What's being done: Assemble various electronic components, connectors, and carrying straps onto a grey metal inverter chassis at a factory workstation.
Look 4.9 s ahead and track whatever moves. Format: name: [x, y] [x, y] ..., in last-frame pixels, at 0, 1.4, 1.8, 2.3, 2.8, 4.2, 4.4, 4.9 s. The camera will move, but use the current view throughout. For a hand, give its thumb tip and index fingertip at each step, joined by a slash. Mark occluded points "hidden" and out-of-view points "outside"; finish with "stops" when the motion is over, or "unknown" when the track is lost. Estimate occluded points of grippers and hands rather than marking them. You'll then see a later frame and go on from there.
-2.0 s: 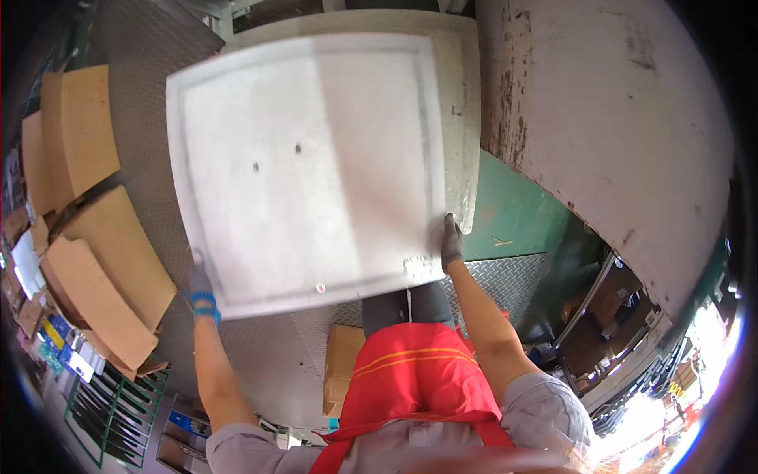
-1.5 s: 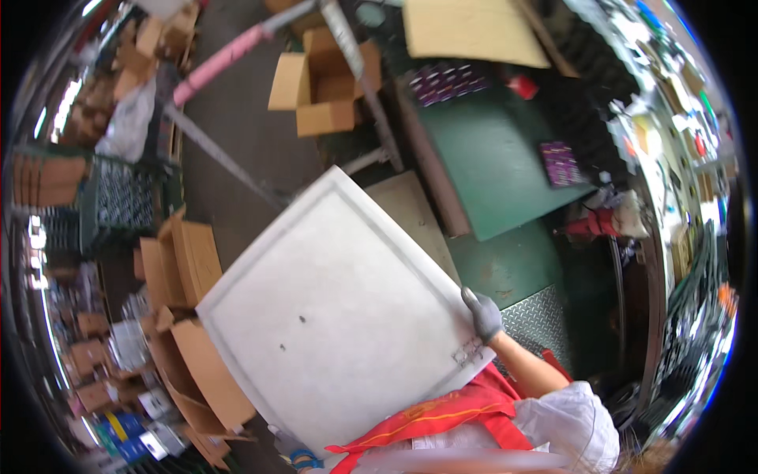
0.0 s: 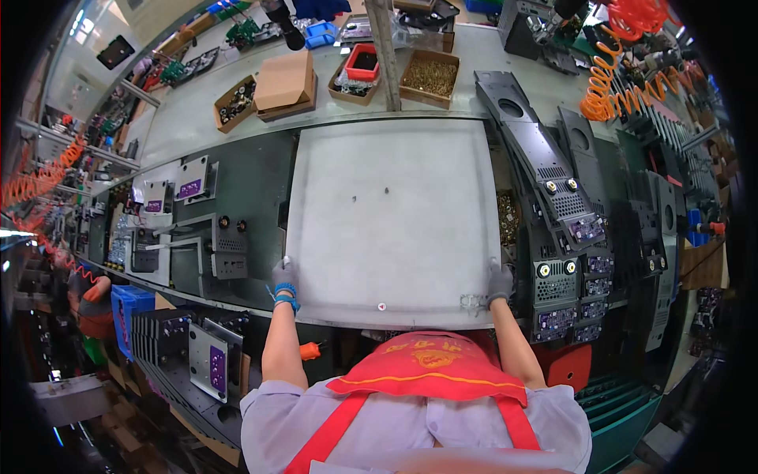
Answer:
grey metal side panel: [542, 160] [544, 219] [447, 230] [401, 249] [341, 289] stops
grey metal side panel: hidden [554, 173] [554, 173] [547, 169] [502, 246] [409, 232] stops
silver plate with purple board: [211, 363] [211, 363] [211, 363] [211, 363] [211, 363] [211, 363] [212, 360] [224, 280]
left hand: [287, 256]/[289, 263] [427, 240]/[415, 223] [401, 218]/[385, 216] [375, 252]/[364, 249] [448, 236]/[444, 218] [235, 354]/[236, 343] [249, 349]/[250, 353] [256, 308]/[255, 299]
right hand: [492, 261]/[494, 265] [601, 333]/[597, 303] [494, 242]/[465, 245] [552, 211]/[552, 207] [586, 320]/[571, 294] [479, 268]/[474, 263] [481, 267]/[477, 266] [483, 292]/[483, 288]

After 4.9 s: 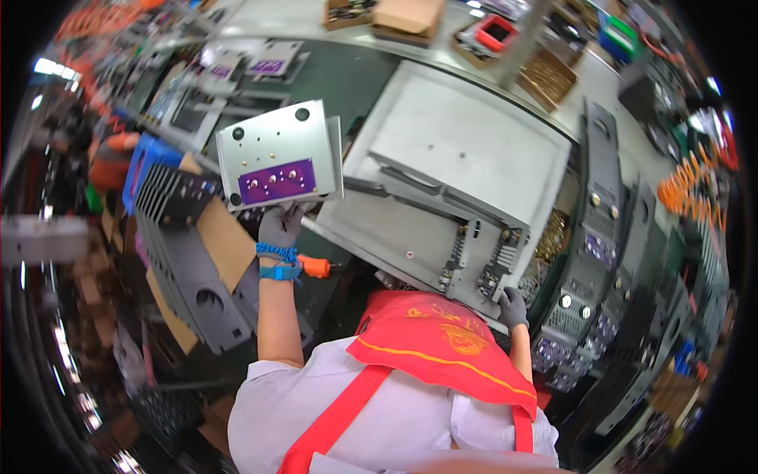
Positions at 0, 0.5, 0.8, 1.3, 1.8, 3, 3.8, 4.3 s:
silver plate with purple board: [278, 158] [518, 117] [521, 134] [546, 163] [618, 273] hidden hidden hidden
pair of wired heatsink modules: hidden hidden hidden hidden hidden hidden [616, 441] [585, 461]
left hand: [291, 202]/[293, 193] [490, 146]/[486, 137] [506, 151]/[507, 141] [514, 133]/[515, 133] [668, 253]/[672, 250] [646, 463]/[646, 461] [650, 440]/[647, 441] [647, 426]/[649, 420]
right hand: [502, 292]/[502, 289] [470, 377]/[470, 375] [393, 413]/[388, 411] [463, 416]/[461, 414] [436, 431]/[432, 429] [588, 465]/[590, 459] [608, 461]/[610, 455] outside/[579, 473]

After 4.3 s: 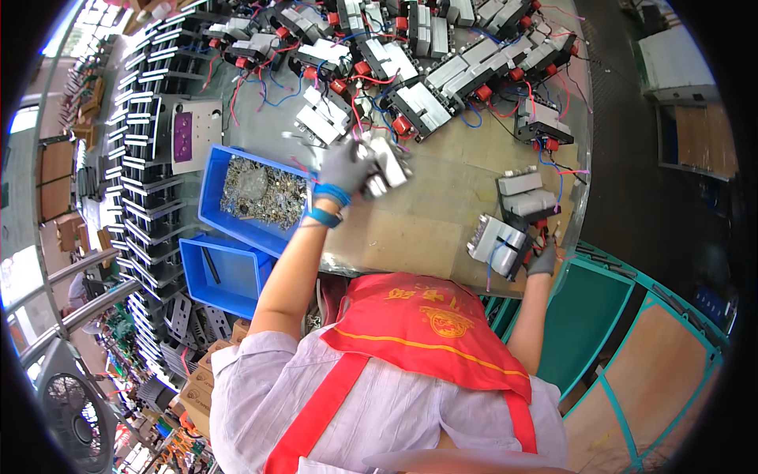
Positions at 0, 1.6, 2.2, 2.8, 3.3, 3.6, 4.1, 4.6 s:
pair of wired heatsink modules: [515, 223] [541, 312] [518, 351] [529, 388] [515, 396] [494, 443] outside outside
pair of wired heatsink modules: [379, 164] [441, 201] [517, 274] [577, 327] [606, 359] [569, 411] outside outside
left hand: [373, 155]/[360, 147] [420, 167]/[416, 185] [523, 250]/[527, 240] [601, 306]/[596, 304] [626, 352]/[621, 346] [586, 408]/[583, 402] outside/[523, 471] outside
right hand: [549, 234]/[543, 236] [572, 330]/[563, 326] [540, 373]/[534, 365] [526, 399]/[524, 390] [492, 414]/[494, 404] [472, 450]/[477, 443] outside outside

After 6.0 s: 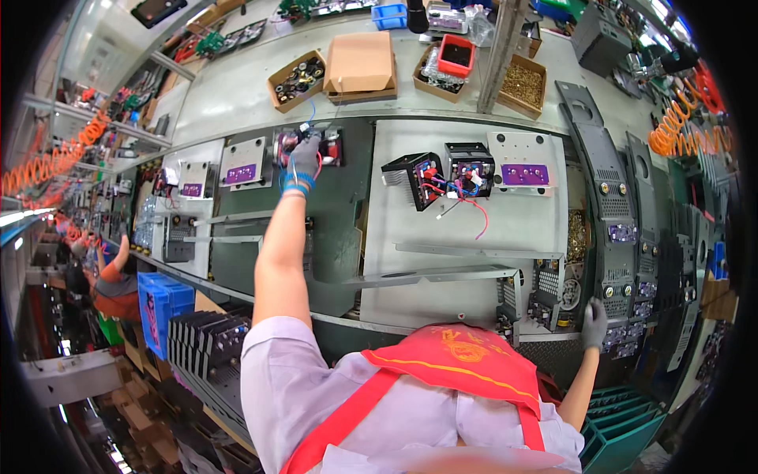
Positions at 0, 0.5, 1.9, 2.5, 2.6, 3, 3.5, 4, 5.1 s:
white square tray: [464, 225] [461, 226] [451, 229] [431, 216] [414, 230] stops
pair of wired heatsink modules: [308, 147] [296, 190] stops
grey metal side panel: [604, 172] [604, 172] [604, 172] [604, 172] [604, 172] [604, 172] [604, 172] [604, 172] [633, 201]
left hand: [310, 145]/[313, 138] [303, 207]/[306, 189] [509, 370]/[502, 364] [506, 355]/[501, 347] [510, 350]/[505, 341] [525, 332]/[522, 324] [563, 341]/[559, 334] [558, 370]/[551, 365] [556, 360]/[550, 354]
right hand: [588, 307]/[590, 299] [566, 321]/[573, 320] [530, 290]/[538, 291] [498, 287]/[499, 287] [508, 290]/[507, 291] [572, 327]/[564, 332] [599, 320]/[591, 321] [647, 220]/[646, 214] [655, 226]/[650, 225]

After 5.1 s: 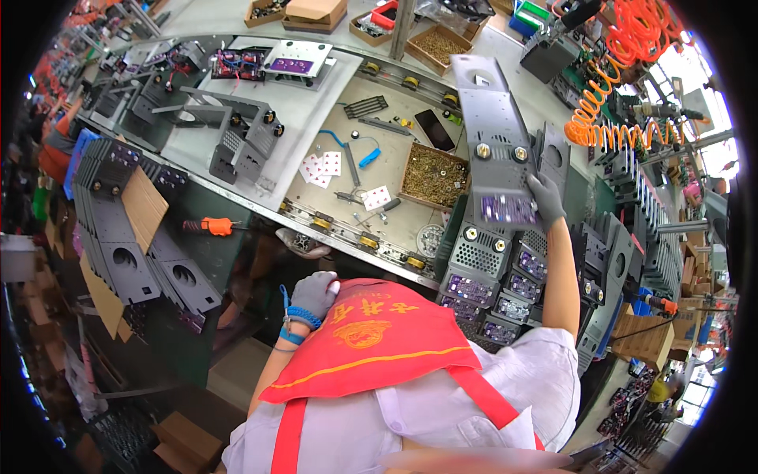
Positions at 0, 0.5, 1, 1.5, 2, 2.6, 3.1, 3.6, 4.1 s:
grey metal side panel: [497, 140] [343, 213] [121, 253] [65, 238] [127, 181] [127, 181] [127, 181] [127, 181] hidden
grey metal side panel: [480, 243] [480, 243] [480, 243] [480, 243] [490, 216] [494, 203] [306, 224] [124, 208] [132, 232]
left hand: [336, 283]/[334, 275] [269, 249]/[259, 210] [159, 265]/[154, 256] [106, 234]/[100, 235] [107, 234]/[97, 229] [130, 193]/[117, 186] [242, 278]/[241, 245] [152, 271]/[132, 254] [122, 231]/[118, 225]
right hand: [528, 176]/[523, 177] [517, 208]/[511, 193] [212, 155]/[191, 136] [409, 225]/[412, 198] [497, 279]/[508, 279] [514, 273]/[513, 270] [473, 219]/[467, 202] [153, 169]/[134, 143] [295, 252]/[283, 230]

